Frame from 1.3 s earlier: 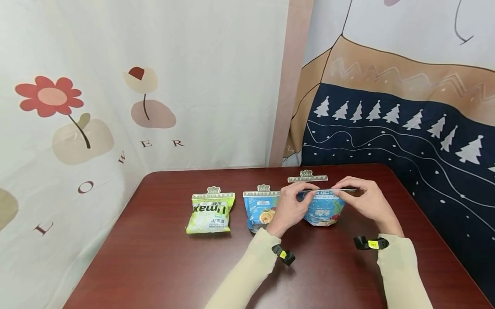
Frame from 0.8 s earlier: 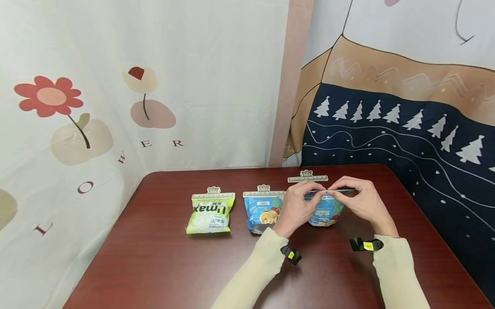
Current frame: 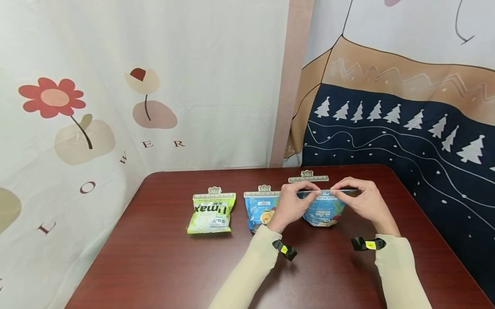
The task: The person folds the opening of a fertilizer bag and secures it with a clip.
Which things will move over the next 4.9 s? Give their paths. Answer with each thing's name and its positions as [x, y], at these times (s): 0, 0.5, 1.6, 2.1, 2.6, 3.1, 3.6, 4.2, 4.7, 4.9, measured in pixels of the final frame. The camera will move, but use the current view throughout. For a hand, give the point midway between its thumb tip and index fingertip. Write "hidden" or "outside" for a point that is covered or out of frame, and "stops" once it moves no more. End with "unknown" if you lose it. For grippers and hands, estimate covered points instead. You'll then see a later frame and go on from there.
left hand: [315, 192] [315, 192] [308, 191] [306, 191] [303, 191] [299, 191] [299, 190] [296, 175] [301, 171] [303, 171]
right hand: [325, 190] [326, 191] [332, 190] [333, 189] [337, 190] [344, 189] stops

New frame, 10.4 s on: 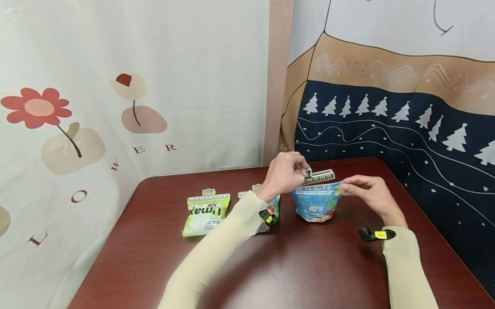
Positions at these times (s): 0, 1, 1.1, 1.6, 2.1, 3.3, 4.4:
wide metal ruler clip: [312, 178] [323, 184] [324, 184] [325, 184] [321, 185] [318, 182] [309, 182]
left hand: [299, 172] [313, 180] [315, 180] [318, 182] [311, 182] [289, 185] [283, 189]
right hand: [337, 186] [337, 189] [337, 190] [336, 189] [335, 186] [335, 183] [322, 182]

